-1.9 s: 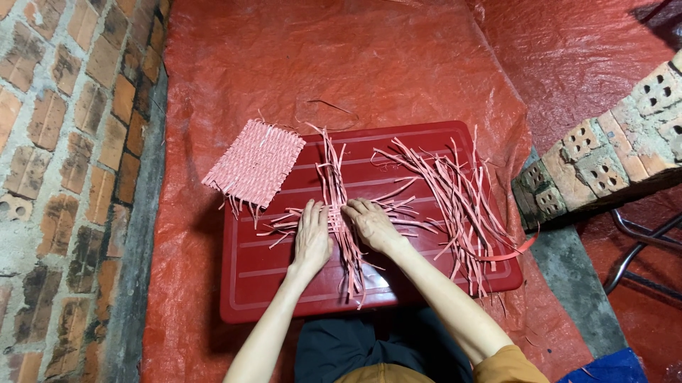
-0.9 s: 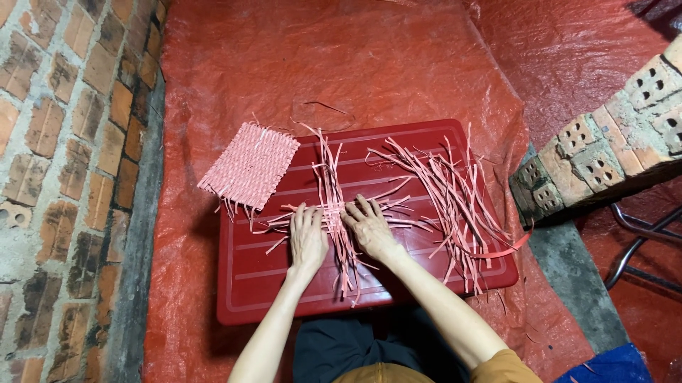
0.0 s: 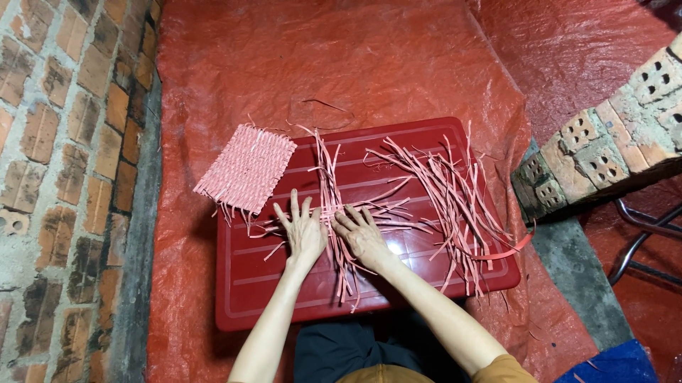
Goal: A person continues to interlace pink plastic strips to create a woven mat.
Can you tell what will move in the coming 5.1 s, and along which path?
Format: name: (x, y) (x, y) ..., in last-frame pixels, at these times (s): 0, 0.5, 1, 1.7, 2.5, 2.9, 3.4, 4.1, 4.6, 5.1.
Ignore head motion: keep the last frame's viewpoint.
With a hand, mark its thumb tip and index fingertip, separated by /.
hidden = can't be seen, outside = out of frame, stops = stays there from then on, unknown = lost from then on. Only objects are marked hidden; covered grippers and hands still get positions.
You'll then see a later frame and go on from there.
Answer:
left hand: (321, 228)/(319, 212) (316, 233)/(320, 212) (320, 233)/(322, 214) (321, 231)/(324, 214) (322, 238)/(321, 216) (330, 242)/(323, 214) (326, 239)/(323, 214) (326, 240)/(323, 217) (326, 238)/(323, 216) (325, 234)/(323, 214)
right hand: (348, 235)/(330, 224) (347, 234)/(331, 224) (347, 235)/(331, 226) (347, 237)/(331, 230) (362, 231)/(350, 220) (352, 233)/(347, 228) (349, 229)/(349, 230) stops

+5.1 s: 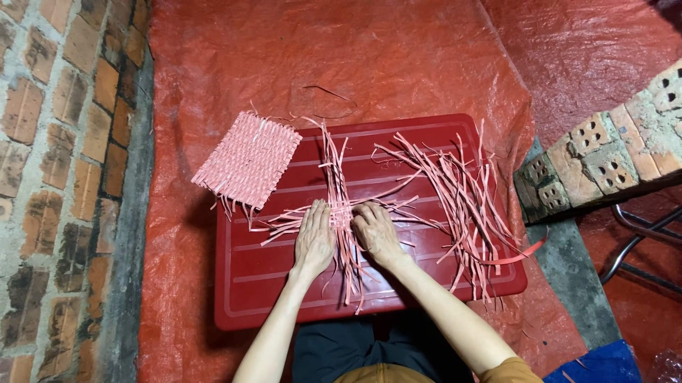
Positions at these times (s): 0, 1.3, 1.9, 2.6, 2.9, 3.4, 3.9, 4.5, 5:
right hand: (354, 227)/(355, 225) (351, 219)/(342, 200) (351, 220)/(341, 204) (351, 230)/(344, 208) (351, 231)/(345, 211) (348, 223)/(344, 212) stops

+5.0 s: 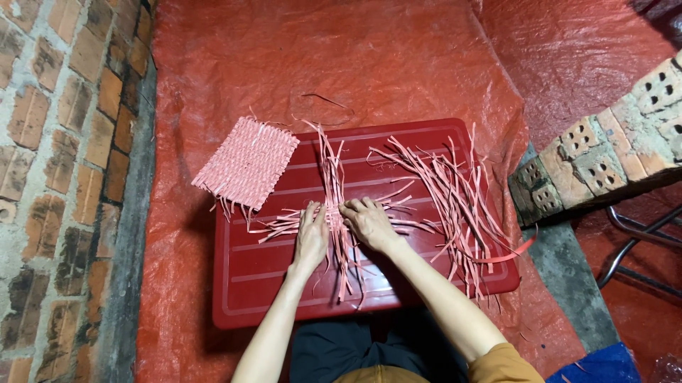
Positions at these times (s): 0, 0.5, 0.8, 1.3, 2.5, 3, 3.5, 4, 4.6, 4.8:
right hand: (345, 221)/(341, 212) (348, 224)/(342, 211) (346, 222)/(341, 211) (349, 218)/(341, 208) (352, 222)/(339, 198) stops

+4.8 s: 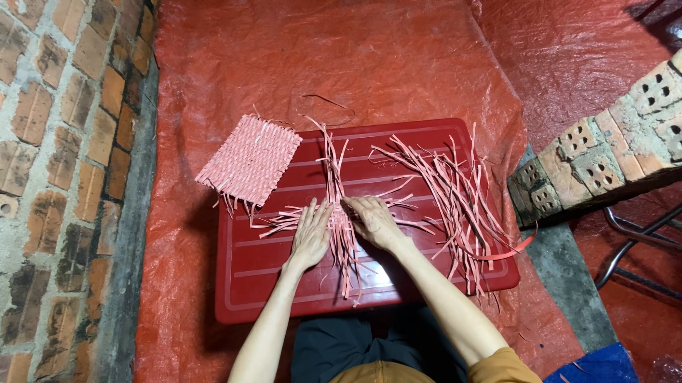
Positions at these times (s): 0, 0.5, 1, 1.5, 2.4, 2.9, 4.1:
right hand: (355, 227)/(344, 199) (354, 225)/(343, 196) (354, 226)/(342, 196) (354, 224)/(338, 202) (350, 221)/(332, 219) stops

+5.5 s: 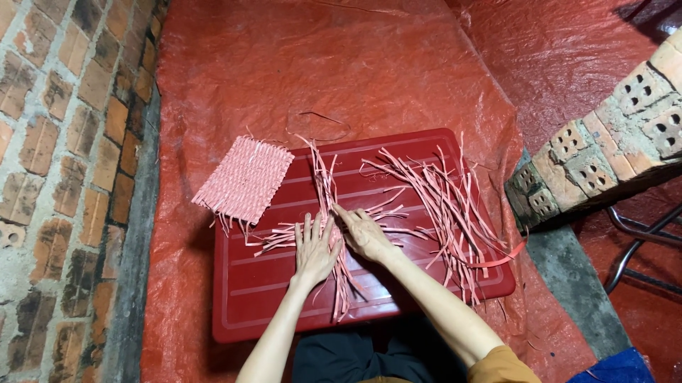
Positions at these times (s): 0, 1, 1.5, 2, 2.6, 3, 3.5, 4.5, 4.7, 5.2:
single pink plastic strip: hidden hidden hidden hidden hidden hidden (475, 215) (419, 256) (424, 260) (413, 265)
left hand: (342, 241)/(332, 219) (342, 239)/(335, 219) (338, 235)/(333, 212) (340, 236)/(334, 213) (337, 238)/(331, 215) (342, 238)/(335, 216) (354, 238)/(347, 214) stops
right hand: (349, 238)/(336, 205) (353, 222)/(336, 201) (468, 217)/(468, 212) (466, 209)/(469, 211) (440, 224)/(446, 223) (444, 220)/(447, 225) (472, 221)/(470, 217) (425, 263)/(415, 261) (432, 268)/(422, 266) (419, 270)/(411, 270)

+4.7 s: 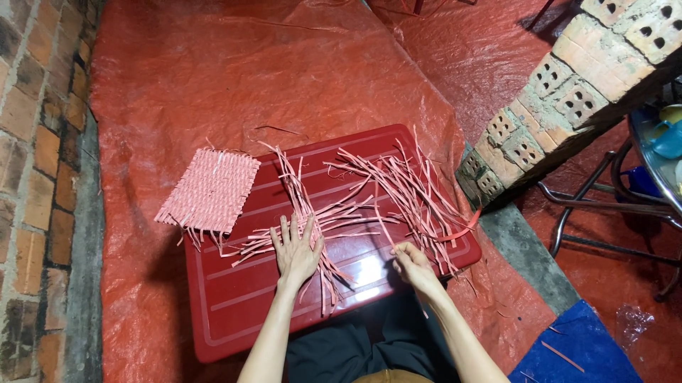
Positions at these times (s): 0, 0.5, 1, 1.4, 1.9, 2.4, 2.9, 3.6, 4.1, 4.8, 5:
single pink plastic strip: (391, 245) (382, 252) (371, 252) (356, 239) (341, 199) (335, 201) (338, 206) (318, 230) stops
left hand: (322, 238)/(312, 216) (322, 237)/(313, 215) (323, 234)/(313, 212) (324, 235)/(313, 212) (324, 234)/(314, 212) (324, 239)/(313, 217) (323, 240)/(309, 217) (320, 241)/(296, 217) (298, 251)/(293, 216) stops
right hand: (399, 250)/(390, 250) (388, 255)/(381, 257) (377, 257)/(372, 256) (358, 241)/(356, 242) (344, 202)/(339, 201) (336, 203)/(330, 203) (341, 208)/(335, 207) (322, 234)/(316, 229) stops

